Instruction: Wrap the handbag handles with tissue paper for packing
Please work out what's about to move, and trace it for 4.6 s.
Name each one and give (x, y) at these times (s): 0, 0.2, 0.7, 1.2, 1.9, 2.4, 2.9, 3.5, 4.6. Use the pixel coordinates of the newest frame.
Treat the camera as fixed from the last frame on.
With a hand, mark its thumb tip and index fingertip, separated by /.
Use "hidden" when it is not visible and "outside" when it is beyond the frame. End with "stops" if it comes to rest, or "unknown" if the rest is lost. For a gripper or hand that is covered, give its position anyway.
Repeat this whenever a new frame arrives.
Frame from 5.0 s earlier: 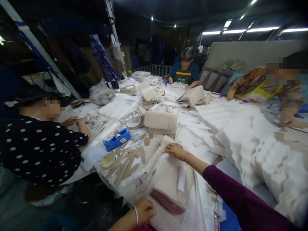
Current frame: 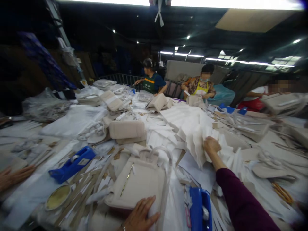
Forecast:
beige handbag: (139, 185) (137, 185) (130, 184) (128, 190) (129, 191) (130, 190) (132, 189) (134, 190) (138, 191)
white foam wrapping sheet: (208, 138) (208, 132) (135, 183) (131, 187) (134, 180) (135, 179) (136, 179) (138, 179) (139, 179)
left hand: (147, 225)/(160, 214) outside/(159, 215) outside/(157, 212) (111, 175)/(116, 173) (124, 167)/(126, 159) (123, 181)/(128, 180) (111, 192)/(111, 186) (110, 199)/(115, 192) (129, 206)/(139, 189)
right hand: (208, 140)/(208, 141) (215, 126)/(217, 129) (140, 203)/(132, 192) (128, 210)/(118, 197) (127, 196)/(121, 189) (127, 196)/(122, 190) (121, 195)/(121, 185) (120, 195)/(121, 185) (168, 193)/(167, 192)

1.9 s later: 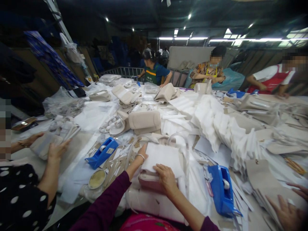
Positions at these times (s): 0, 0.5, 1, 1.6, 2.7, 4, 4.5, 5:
beige handbag: (161, 168) (163, 167) (163, 167) (165, 168) (169, 168) (166, 175) stops
white foam wrapping sheet: (164, 160) (165, 159) (165, 159) (168, 159) (169, 159) (178, 168) stops
wrapped bag strap: (188, 167) (188, 167) (188, 167) (188, 167) (189, 164) (194, 173) (195, 166) (186, 161)
left hand: (152, 150)/(152, 143) (156, 160)/(159, 159) (145, 170)/(144, 166) (146, 175)/(149, 170) (163, 180)/(168, 168) (178, 143)/(179, 148) (172, 132)/(176, 134) (181, 139)/(185, 146)
right hand: (159, 172)/(153, 168) (159, 172)/(153, 169) (154, 172)/(151, 165) (153, 172)/(151, 165) (191, 170)/(189, 170) (202, 198)/(195, 188) (201, 179)/(192, 179) (186, 155)/(176, 158)

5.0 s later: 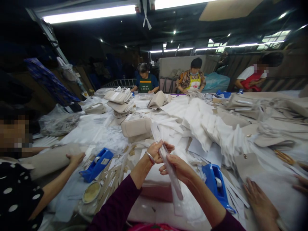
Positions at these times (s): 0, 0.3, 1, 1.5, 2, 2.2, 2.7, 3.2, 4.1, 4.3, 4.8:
wrapped bag strap: (167, 160) (166, 159) (165, 158) (160, 163) (167, 154) (162, 152) (161, 150) (159, 152) (159, 146) (160, 151) (163, 150)
left hand: (164, 141)/(169, 147) (163, 140)/(167, 145) (159, 138)/(161, 142) (154, 137)/(157, 140) (172, 160)/(176, 160) (168, 160)/(169, 161) (166, 156)/(165, 156) (161, 154)/(162, 152) (162, 152)/(161, 147) (162, 150)/(164, 147) (164, 150)/(168, 153)
right hand: (168, 155)/(161, 159) (170, 165)/(166, 173) (172, 172)/(168, 181) (174, 194)/(165, 195) (174, 168)/(166, 169) (170, 168)/(166, 171) (168, 158)/(166, 164) (165, 157)/(160, 159) (165, 157)/(164, 161) (164, 164)/(163, 164) (164, 165)/(163, 165)

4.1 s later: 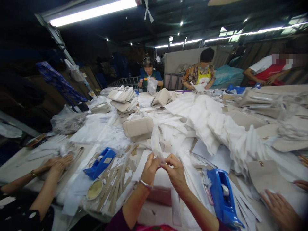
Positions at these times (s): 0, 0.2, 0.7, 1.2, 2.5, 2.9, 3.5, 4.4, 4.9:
wrapped bag strap: (157, 151) (158, 156) (161, 155) (161, 152) (165, 157) (164, 157) (163, 160) (162, 160) (164, 165)
left hand: (160, 158)/(159, 151) (160, 155)/(162, 152) (162, 156)/(167, 158) (164, 156)/(166, 154) (167, 148)/(171, 154) (163, 145)/(169, 153) unknown
right hand: (163, 163)/(162, 167) (162, 170)/(161, 171) (162, 171)/(161, 171) (161, 169)/(161, 167) (167, 167)/(166, 167) (166, 166)/(165, 165) (164, 167)/(163, 165) (177, 173)/(172, 166) (172, 173)/(169, 167)

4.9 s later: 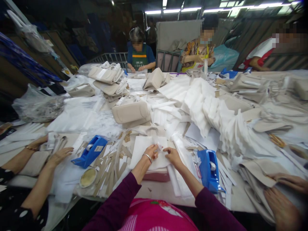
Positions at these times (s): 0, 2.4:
wrapped bag strap: (159, 150) (163, 155)
right hand: (167, 157)/(164, 152) (167, 161)/(167, 159)

